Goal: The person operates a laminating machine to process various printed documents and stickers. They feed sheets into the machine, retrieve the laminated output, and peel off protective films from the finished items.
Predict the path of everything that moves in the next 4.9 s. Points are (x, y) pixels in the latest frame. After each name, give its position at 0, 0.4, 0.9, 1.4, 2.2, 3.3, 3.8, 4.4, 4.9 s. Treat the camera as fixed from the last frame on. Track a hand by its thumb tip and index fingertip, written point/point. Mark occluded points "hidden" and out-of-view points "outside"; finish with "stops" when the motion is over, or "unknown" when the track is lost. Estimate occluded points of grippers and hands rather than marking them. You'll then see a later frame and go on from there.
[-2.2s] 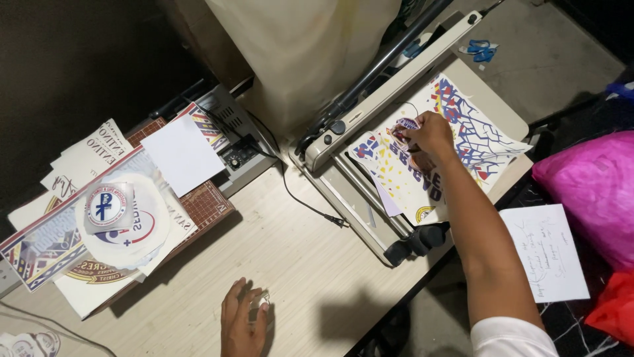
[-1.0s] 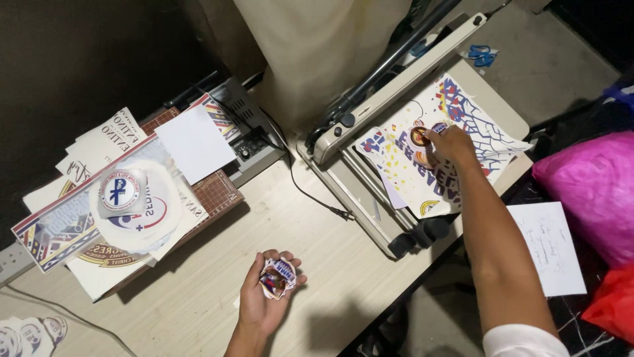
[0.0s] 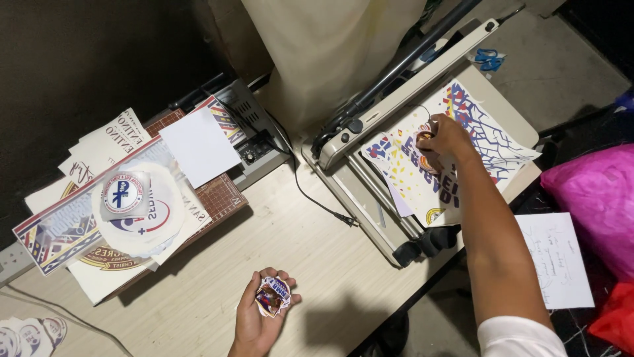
stack of purple badge stickers: (272, 296) (271, 297) (272, 298) (278, 286) hidden hidden hidden (227, 333) (214, 313)
bunch of round brown and orange stickers: (426, 144) (426, 145) (428, 146) (446, 131) (246, 334) outside outside (269, 292) (232, 174)
left hand: (254, 274)/(272, 275) (253, 276)/(271, 276) (254, 277)/(271, 277) (254, 267)/(282, 262) (222, 311)/(253, 296) outside/(173, 354) outside/(202, 331) (220, 338)/(220, 319) (206, 315)/(201, 301)
right hand: (418, 143)/(433, 118) (417, 147)/(429, 131) (419, 149)/(427, 134) (444, 122)/(449, 109) (272, 286)/(271, 267) outside/(206, 351) outside/(224, 338) (298, 270)/(293, 265) (248, 161)/(252, 153)

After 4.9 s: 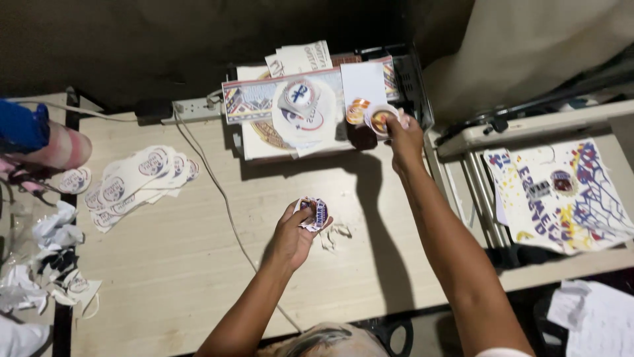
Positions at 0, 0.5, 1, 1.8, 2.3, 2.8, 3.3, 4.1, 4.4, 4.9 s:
stack of purple badge stickers: (313, 214) (330, 151) (341, 107) stops
bunch of round brown and orange stickers: (377, 119) (353, 77) stops
single purple badge sticker: (563, 181) (563, 181) (563, 181) (563, 181) (572, 178) (466, 189) (351, 175) (343, 107) stops
left hand: (309, 211)/(308, 200) (322, 148)/(324, 138) (338, 104)/(336, 92) (358, 206)/(362, 201) (325, 225)/(328, 220) (374, 204)/(376, 197) (345, 181)/(342, 189) (344, 176)/(344, 180) (345, 197)/(347, 198) (356, 205)/(357, 207)
right hand: (389, 117)/(392, 114) (360, 73)/(376, 60) (381, 107)/(389, 97) (576, 196)/(588, 195) (556, 183)/(581, 184) (471, 197)/(472, 186) (382, 162)/(382, 165) (357, 101)/(358, 87) (394, 133)/(404, 142) (568, 182)/(576, 183)

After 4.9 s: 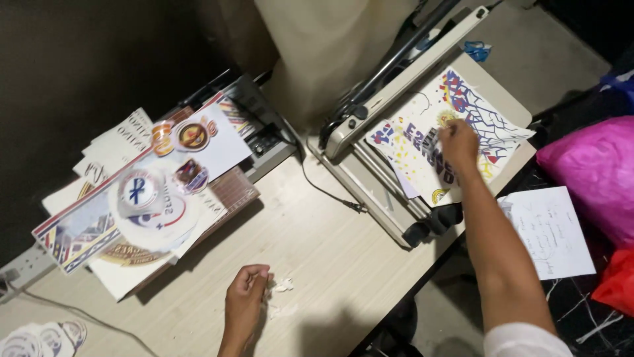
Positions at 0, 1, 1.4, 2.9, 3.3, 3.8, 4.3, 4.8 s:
yellow gear emblem print: (447, 120) (445, 121) (462, 121) (244, 268) (228, 216) (228, 211) (139, 217) (95, 214)
left hand: (264, 272)/(268, 270) (279, 268)/(283, 266) (276, 270)/(280, 271) (231, 273)/(224, 260) (223, 283)/(220, 269) (221, 288)/(221, 276) (218, 289)/(220, 278) (225, 287)/(231, 274)
right hand: (441, 129)/(448, 125) (437, 138)/(451, 113) (447, 135)/(471, 104) (257, 259)/(252, 248) (246, 213)/(242, 202) (245, 206)/(240, 195) (154, 210)/(150, 202) (229, 215)/(246, 216)

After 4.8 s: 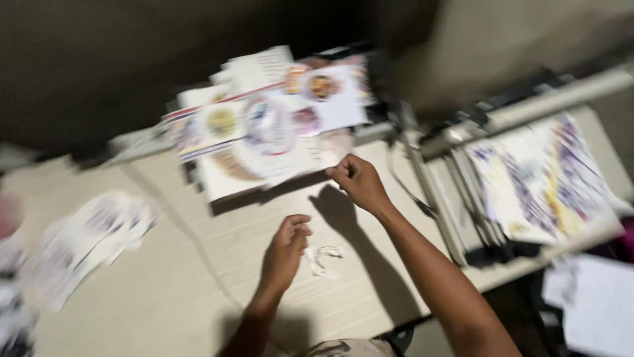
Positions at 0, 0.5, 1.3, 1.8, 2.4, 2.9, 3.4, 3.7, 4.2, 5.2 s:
small grey text labels: (522, 177) (522, 177) (509, 173) (521, 169) (335, 217) (315, 227) (343, 131) (333, 116) stops
Brigada Eskwela printed sheets: (540, 179) (540, 179) (540, 179) (540, 179) (540, 179) (540, 179) (540, 179) (540, 179) (540, 179) outside
left hand: (304, 229)/(310, 221) (332, 228)/(336, 225) (340, 229)/(343, 228) (355, 230)/(357, 224) (334, 211)/(340, 196) (308, 204)/(317, 198) (316, 199)/(326, 192) (329, 213)/(336, 210) (358, 218)/(366, 220) (397, 223)/(404, 224)
right hand: (330, 169)/(341, 177) (549, 184)/(547, 176) (515, 175)/(520, 173) (528, 179)/(522, 175) (345, 244)/(351, 199) (320, 257)/(319, 199) (348, 140)/(353, 129) (359, 142)/(362, 130) (563, 190)/(599, 189) outside

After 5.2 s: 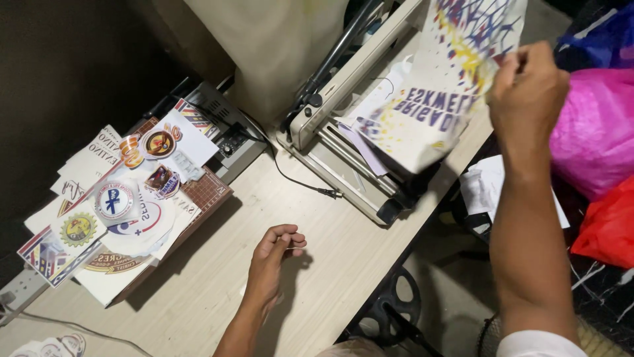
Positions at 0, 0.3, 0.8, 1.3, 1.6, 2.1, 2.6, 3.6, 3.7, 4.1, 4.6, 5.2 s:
Brigada Eskwela printed sheets: (446, 79) (493, 67) (417, 132) (265, 221) (256, 236) (277, 263) (193, 234) (111, 208) stops
notched white paper offcut: (381, 99) (381, 99) (381, 99) (381, 99) (381, 99) (381, 99) (381, 99) (381, 99) (381, 99) (381, 99) (378, 123) (400, 107)
left hand: (286, 235)/(297, 230) (292, 236)/(302, 232) (298, 253)/(310, 231) (189, 297)/(206, 280) (158, 310)/(175, 297) (254, 353)/(259, 336) (152, 328)/(148, 317) (31, 300)/outside (42, 309)/(3, 309) (157, 306)/(148, 294) (211, 297)/(206, 284) (259, 258)/(259, 245)
right hand: (517, 63)/(515, 62) (573, 65)/(569, 55) (522, 153)/(523, 148) (353, 195)/(353, 197) (345, 223)/(342, 216) (354, 253)/(348, 248) (302, 239)/(298, 220) (293, 169)/(300, 179) (349, 139)/(350, 148) (412, 129)/(416, 124) (392, 145)/(406, 126) (427, 112)/(428, 102)

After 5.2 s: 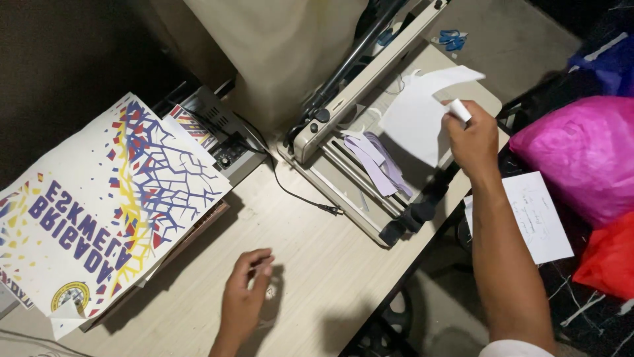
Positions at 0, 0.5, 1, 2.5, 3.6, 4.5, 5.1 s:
notched white paper offcut: (424, 112) (289, 209) (242, 258) (199, 321) (232, 288) (247, 288) (244, 291)
round white paper cutout: (412, 89) (412, 89) (417, 85) (199, 133) (186, 123) stops
thin curved white paper trimming: hidden hidden hidden (376, 125) (409, 107) (395, 109) (354, 104)
left hand: (265, 267)/(265, 253) (306, 232)/(294, 208) (240, 283)/(248, 281) (220, 322)/(229, 307) (237, 285)/(238, 264) (250, 294)/(252, 270) (253, 291)/(256, 269)
right hand: (446, 117)/(446, 107) (317, 227)/(310, 202) (417, 102)/(422, 93) (220, 133)/(220, 123) (414, 108)/(416, 101) (403, 112)/(406, 114) (361, 108)/(362, 103)

